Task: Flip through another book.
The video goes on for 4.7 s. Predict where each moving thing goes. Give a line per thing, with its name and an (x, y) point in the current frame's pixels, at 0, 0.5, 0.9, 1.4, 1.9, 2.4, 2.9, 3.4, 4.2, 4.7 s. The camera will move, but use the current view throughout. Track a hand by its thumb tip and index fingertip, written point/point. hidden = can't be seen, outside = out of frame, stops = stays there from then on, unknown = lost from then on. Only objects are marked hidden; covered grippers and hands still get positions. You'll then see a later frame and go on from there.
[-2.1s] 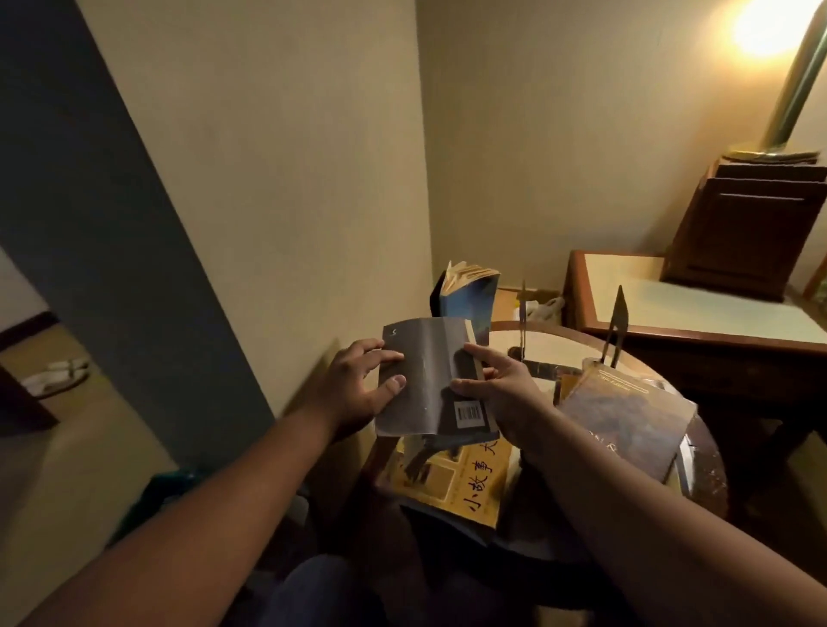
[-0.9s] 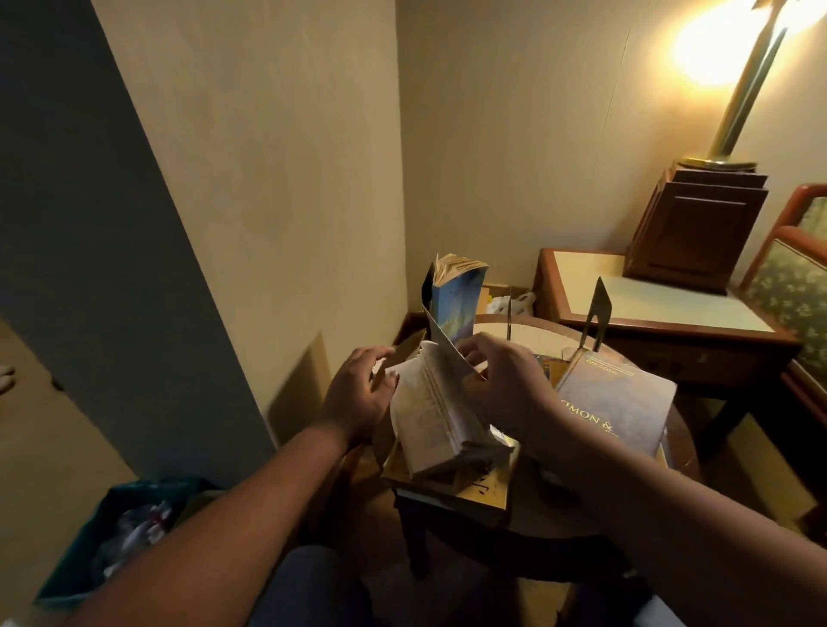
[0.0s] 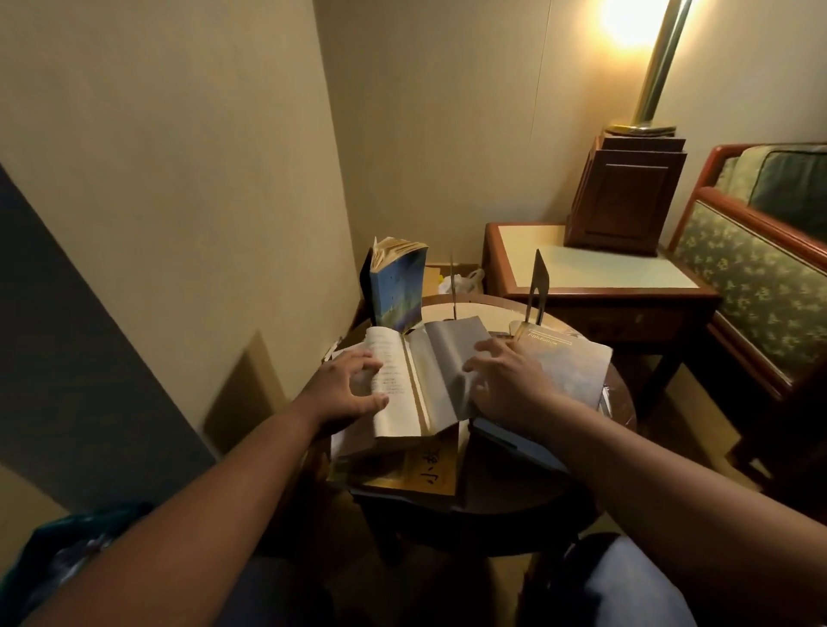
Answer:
gray paperback book: (416, 385) (409, 387) (408, 383) (409, 388) (407, 385) (393, 398) (396, 397) (404, 397) (411, 396) (405, 399)
left hand: (388, 399)/(380, 363) (374, 372)/(374, 348) (387, 373)/(393, 351) (409, 373)/(409, 353) (385, 397)/(387, 382) (373, 407)/(377, 395) (382, 416)/(378, 394) (416, 410)/(407, 361) (432, 435)/(422, 362) (428, 437)/(423, 366)
right hand: (472, 386)/(461, 364) (463, 397)/(442, 384) (456, 388)/(446, 383) (416, 363)/(418, 351) (436, 379)/(428, 361) (382, 405)/(409, 378) (440, 372)/(438, 335) (465, 391)/(462, 356) (465, 427)/(444, 405) (427, 371)/(427, 351)

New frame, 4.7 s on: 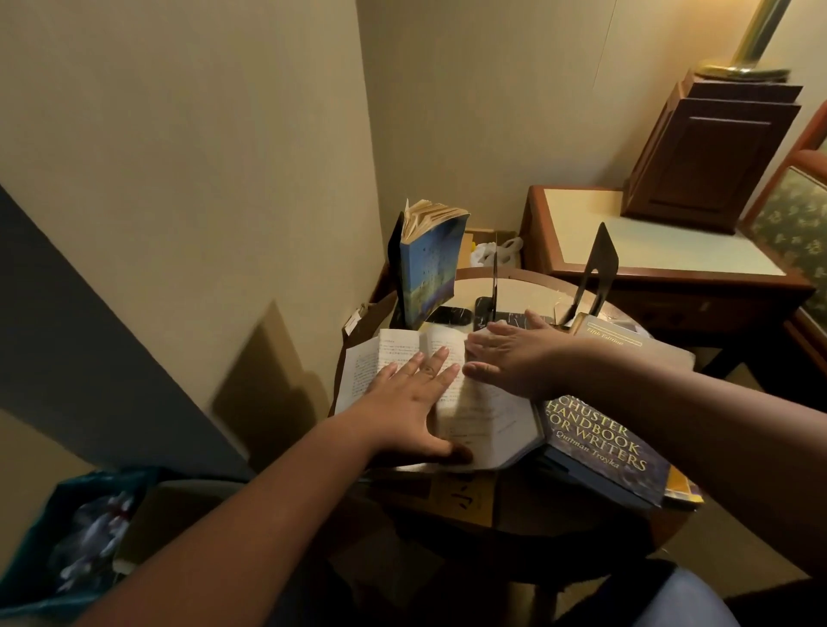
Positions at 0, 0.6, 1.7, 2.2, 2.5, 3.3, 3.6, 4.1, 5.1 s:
gray paperback book: (435, 398) (437, 399) (406, 413) (407, 411) (413, 413) (421, 418) (414, 417) (399, 416) (414, 417)
left hand: (461, 447)/(458, 359) (465, 449)/(457, 357) (372, 396)/(355, 361) (351, 394)/(363, 355) (382, 402)/(392, 365) (412, 404)/(423, 383) (396, 403)/(397, 374) (371, 408)/(373, 388) (423, 430)/(418, 370)
right hand: (465, 370)/(463, 341) (505, 508)/(476, 457) (426, 403)/(433, 353) (427, 402)/(436, 352) (429, 395)/(436, 353) (442, 394)/(417, 366) (437, 402)/(417, 383) (373, 430)/(410, 380) (465, 408)/(453, 366)

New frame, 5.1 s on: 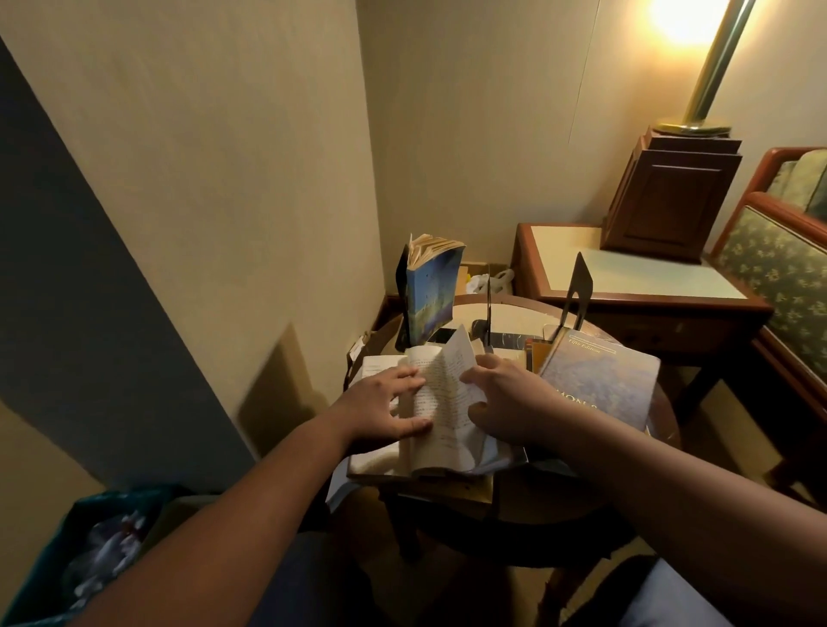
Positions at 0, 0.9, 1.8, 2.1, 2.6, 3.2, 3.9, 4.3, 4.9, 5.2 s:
left hand: (431, 421)/(425, 376) (448, 447)/(436, 381) (447, 448)/(438, 382) (449, 447)/(440, 382) (446, 447)/(436, 380) (440, 440)/(423, 375) (384, 399)/(368, 364) (382, 401)/(393, 363) (430, 412)/(438, 385) (431, 412)/(442, 390)
right hand: (467, 404)/(455, 370) (477, 466)/(454, 419) (439, 393)/(445, 357) (467, 453)/(455, 402) (474, 467)/(465, 422) (466, 424)/(459, 376) (465, 425)/(457, 376) (466, 424)/(458, 375) (469, 418)/(463, 378) (459, 406)/(448, 367)

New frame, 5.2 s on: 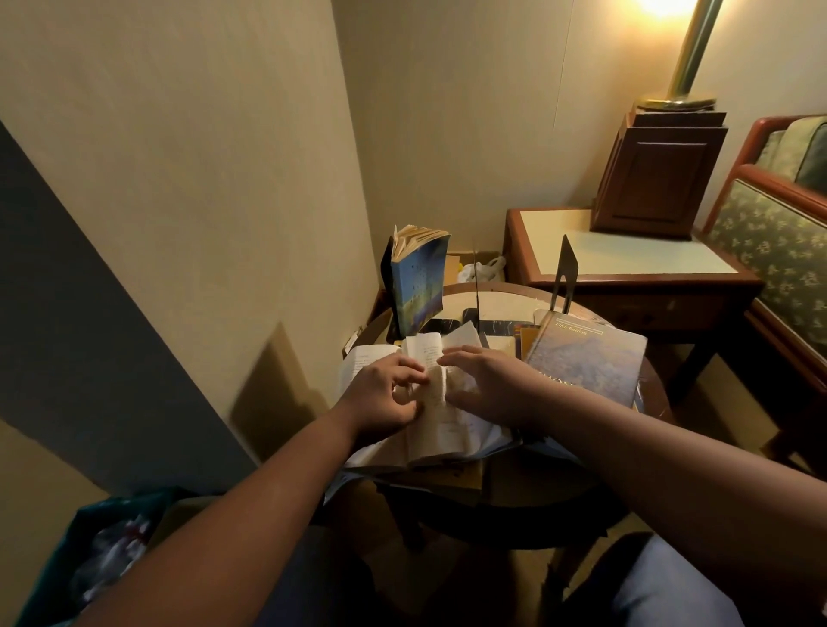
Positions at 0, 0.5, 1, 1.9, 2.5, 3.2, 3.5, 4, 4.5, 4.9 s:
left hand: (419, 403)/(429, 381) (382, 407)/(381, 381) (382, 412)/(384, 388) (404, 412)/(396, 374) (430, 436)/(428, 382) stops
right hand: (446, 395)/(435, 357) (435, 405)/(422, 379) (432, 402)/(410, 386) (434, 390)/(428, 348) (478, 409)/(454, 386) (466, 442)/(452, 407) (438, 371)/(442, 358) (442, 423)/(446, 368) (463, 479)/(454, 416) (444, 403)/(447, 364)

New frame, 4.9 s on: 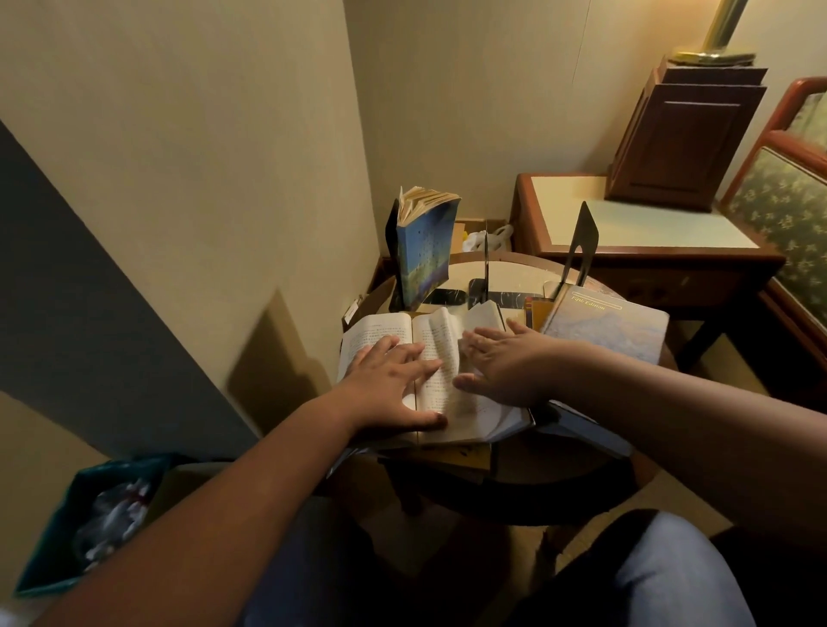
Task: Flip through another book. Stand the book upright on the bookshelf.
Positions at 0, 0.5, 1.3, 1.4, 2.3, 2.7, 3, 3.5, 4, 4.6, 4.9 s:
gray paperback book: (421, 379) (422, 379) (414, 380) (414, 379) (422, 372) (434, 362) (456, 368) (472, 369) (419, 385) (415, 386) (411, 384)
left hand: (441, 417)/(438, 354) (430, 405)/(421, 346) (364, 372)/(349, 355) (361, 375)/(347, 354) (384, 345)/(359, 283) (413, 310)/(386, 255) (410, 289)/(433, 286) (436, 368)/(438, 338) (378, 390)/(381, 374) (388, 355)/(385, 325) (378, 363)/(390, 335)
right hand: (453, 379)/(455, 337) (475, 381)/(474, 328) (472, 380)/(469, 328) (472, 379)/(469, 328) (458, 361)/(446, 325) (429, 349)/(417, 310) (459, 311)/(450, 310) (500, 337)/(482, 305) (422, 362)/(416, 334) (404, 380)/(402, 334) (405, 376)/(396, 334)

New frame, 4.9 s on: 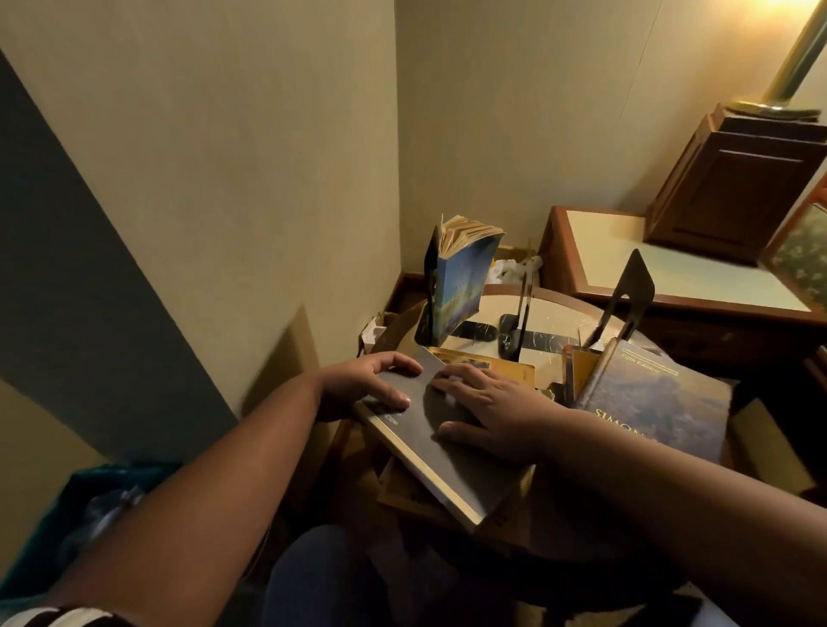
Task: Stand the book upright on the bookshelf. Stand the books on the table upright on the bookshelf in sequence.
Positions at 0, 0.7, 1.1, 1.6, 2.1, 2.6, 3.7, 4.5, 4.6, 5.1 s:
gray paperback book: (442, 434) (461, 310) (477, 265) (471, 273) (469, 283) stops
Simon & Schuster handbook: (650, 416) (650, 416) (650, 416) (650, 416) (650, 416) (650, 416) (650, 416) (644, 432) (642, 437) (715, 451)
left hand: (408, 407)/(422, 375) (436, 298)/(443, 244) (460, 247)/(478, 207) (453, 254)/(463, 226) (447, 257)/(451, 239) (456, 263)/(470, 226) (462, 273)/(462, 239) stops
right hand: (438, 428)/(429, 376) (557, 407)/(564, 378) (576, 407)/(560, 374) (575, 403)/(564, 372) (558, 395)/(562, 370) (469, 290)/(474, 299) (472, 297)/(484, 295) (558, 372)/(627, 346) (563, 382)/(615, 343) (630, 436)/(602, 353)

